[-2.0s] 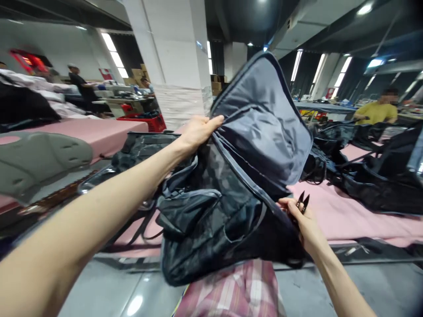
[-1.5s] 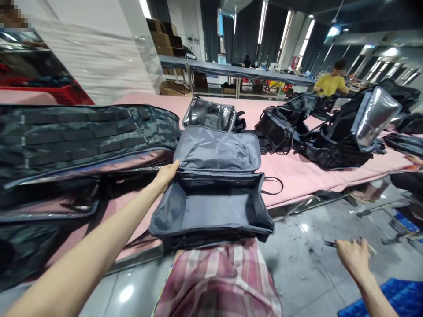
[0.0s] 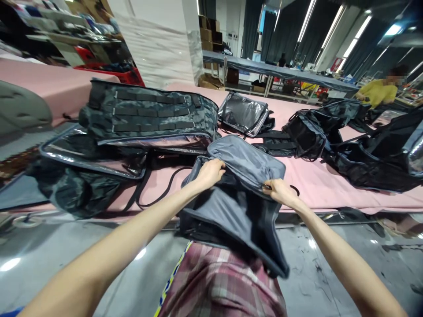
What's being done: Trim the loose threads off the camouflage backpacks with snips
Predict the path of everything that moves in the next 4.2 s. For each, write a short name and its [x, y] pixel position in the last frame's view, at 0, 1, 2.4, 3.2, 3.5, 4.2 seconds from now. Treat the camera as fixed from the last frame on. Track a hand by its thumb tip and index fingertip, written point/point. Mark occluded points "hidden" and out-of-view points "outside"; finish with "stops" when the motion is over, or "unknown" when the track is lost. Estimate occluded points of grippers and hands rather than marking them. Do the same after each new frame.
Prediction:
camouflage backpack with gray lining: [237, 203] [227, 207] stops
black thread snips: [267, 188] [251, 186] hidden [245, 181] [244, 178] hidden
left hand: [225, 172]/[227, 169] [237, 187]/[237, 189] [237, 175]/[236, 179] [237, 174]/[236, 178] [235, 172]/[237, 174] [241, 187]/[241, 189]
right hand: [266, 190]/[268, 193] [251, 189]/[250, 181] [249, 179]/[246, 176] [249, 181]/[247, 178] [246, 175]/[244, 176] [255, 184]/[252, 181]

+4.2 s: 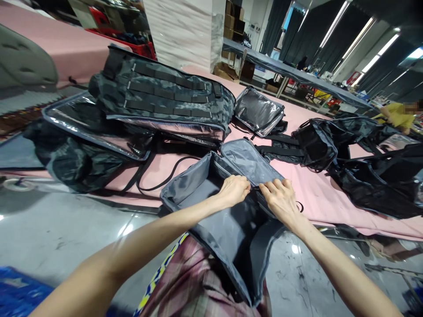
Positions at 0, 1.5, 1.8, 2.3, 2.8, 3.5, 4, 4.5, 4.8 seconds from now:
black thread snips: hidden [265, 183] [259, 181] [250, 177] [241, 174] [237, 175] [236, 169] [250, 170] [256, 174]
left hand: [249, 190]/[248, 192] [222, 165]/[218, 171] [222, 171]/[223, 174] [221, 171]/[222, 175] [220, 161]/[220, 163] [219, 166]/[221, 168] [219, 164]/[221, 167] [224, 164]/[220, 171] [235, 172]/[233, 178]
right hand: [266, 190]/[262, 186] [261, 187]/[263, 177] [238, 169]/[237, 169] [231, 166]/[230, 166] [239, 173]/[239, 172] [236, 176]/[235, 174] [233, 171]/[232, 169] [243, 171]/[243, 169] [251, 175]/[252, 174]

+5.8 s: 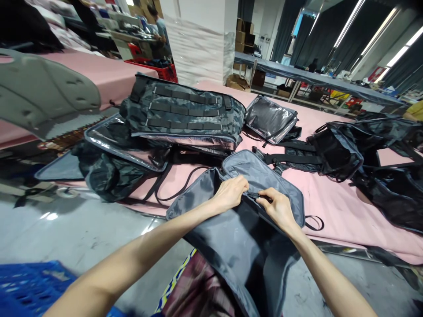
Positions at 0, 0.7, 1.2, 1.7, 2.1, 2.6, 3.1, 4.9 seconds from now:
camouflage backpack with gray lining: [238, 225] [239, 225] [239, 225] [238, 224] [238, 227] [240, 228] [237, 229] [242, 238]
black thread snips: [262, 197] [268, 194] [263, 198] [279, 203] [288, 220] [290, 211] [318, 216] outside
left hand: [245, 187]/[246, 191] [243, 184]/[242, 185] [243, 182]/[240, 185] [244, 180]/[241, 184] [258, 200]/[255, 202] [260, 196]/[256, 199] [237, 300]/[236, 309] [185, 233]/[182, 235]
right hand: [259, 198]/[257, 195] [266, 195]/[266, 192] [267, 197]/[265, 194] [274, 207]/[275, 200] [285, 225]/[280, 223] [283, 221]/[287, 222] [305, 216]/[302, 216] outside

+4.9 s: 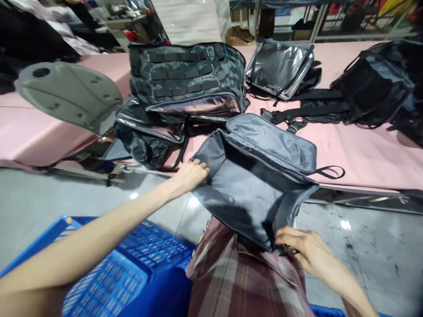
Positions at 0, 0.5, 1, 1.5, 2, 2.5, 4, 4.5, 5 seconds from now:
camouflage backpack with gray lining: [252, 180] [247, 178] [245, 181] [243, 185] [245, 183] [244, 184] [243, 179] [241, 183] [240, 181]
black thread snips: [288, 249] [303, 260] [301, 257] [293, 173] [296, 158] [295, 158] [276, 156] [245, 154] [259, 156]
right hand: [302, 253]/[274, 248] [310, 259]/[285, 256] [311, 258]/[284, 254] [296, 172]/[290, 170] [287, 165]/[295, 170] [286, 163]/[296, 169] [271, 158]/[269, 159] [250, 149]/[248, 152] [259, 156]/[258, 153]

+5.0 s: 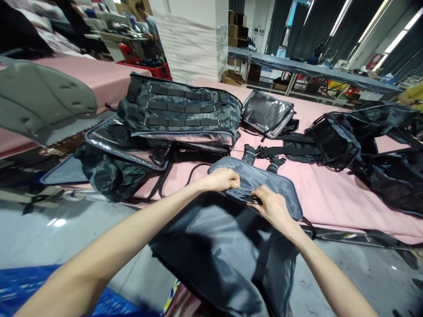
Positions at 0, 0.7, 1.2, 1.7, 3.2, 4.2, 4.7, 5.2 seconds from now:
black thread snips: [254, 200] [255, 235] [269, 235] [287, 240] hidden hidden hidden [280, 236]
left hand: [236, 185]/[234, 190] [240, 195]/[236, 208] [238, 201]/[235, 212] [237, 202]/[233, 215] [260, 214]/[257, 223] stops
right hand: [254, 201]/[253, 196] [262, 223]/[259, 222] [278, 224]/[268, 218] [298, 231]/[285, 225] [278, 221]/[276, 218] [274, 219]/[273, 217] [287, 209]/[284, 208] [287, 231]/[278, 225]

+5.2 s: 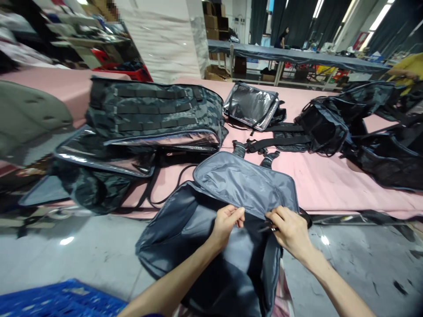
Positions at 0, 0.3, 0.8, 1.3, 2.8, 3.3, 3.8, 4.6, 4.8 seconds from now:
camouflage backpack with gray lining: [223, 231] [227, 230] [226, 228] [234, 215] [231, 217] [236, 210] [234, 213] [228, 220] [227, 225]
black thread snips: [268, 227] [266, 238] [264, 247] [273, 238] [336, 204] [331, 201] [333, 201] [318, 196] [307, 203]
left hand: [246, 208]/[244, 219] [233, 199]/[230, 211] [206, 171]/[197, 180] [196, 168]/[196, 176] [197, 174]/[197, 180] [199, 176]/[194, 175] [199, 172]/[197, 174] [206, 174]/[201, 166] [213, 184]/[212, 175]
right hand: [276, 221]/[266, 216] [276, 224]/[264, 222] [272, 234]/[262, 229] [282, 225]/[269, 220] [321, 198]/[320, 191] [315, 196]/[309, 191] [318, 197]/[313, 193] [305, 193]/[302, 192] [299, 198]/[298, 193]

